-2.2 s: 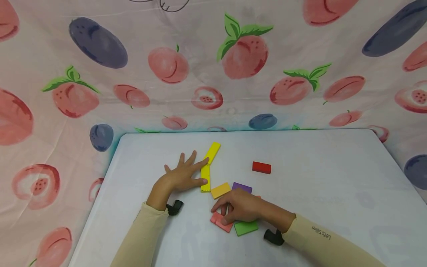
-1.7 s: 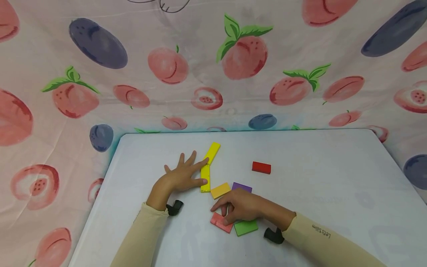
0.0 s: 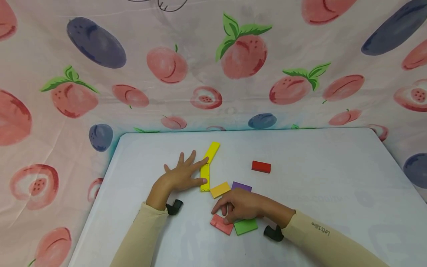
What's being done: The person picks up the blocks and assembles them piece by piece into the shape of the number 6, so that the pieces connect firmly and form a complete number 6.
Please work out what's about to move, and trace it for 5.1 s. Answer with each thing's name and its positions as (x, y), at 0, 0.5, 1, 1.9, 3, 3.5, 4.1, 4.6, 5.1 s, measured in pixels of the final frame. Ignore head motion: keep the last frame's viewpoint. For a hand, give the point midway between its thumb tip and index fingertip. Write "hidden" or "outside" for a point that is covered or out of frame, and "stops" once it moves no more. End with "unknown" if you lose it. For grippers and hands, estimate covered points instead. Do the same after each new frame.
right hand: (219, 218) (219, 218) (220, 213) (238, 183) (260, 163) (262, 163) (262, 164) stops

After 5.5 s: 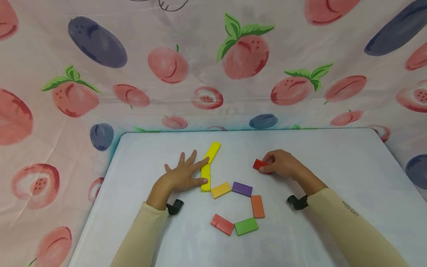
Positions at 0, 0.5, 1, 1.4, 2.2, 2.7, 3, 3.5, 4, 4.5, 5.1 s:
red rectangular block: (262, 166) (261, 166) (257, 167) (250, 172) (236, 182) (228, 185) (224, 187) (219, 193) (214, 197) (211, 201) (209, 203)
right hand: (262, 167) (261, 166) (256, 167) (247, 168) (236, 178) (228, 181) (224, 181) (219, 187) (214, 192) (212, 197) (209, 199)

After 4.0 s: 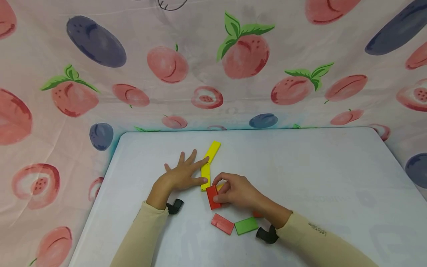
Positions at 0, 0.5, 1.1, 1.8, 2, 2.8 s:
red rectangular block: (213, 197) (210, 201) (209, 203) stops
right hand: (214, 192) (211, 197) (209, 199) stops

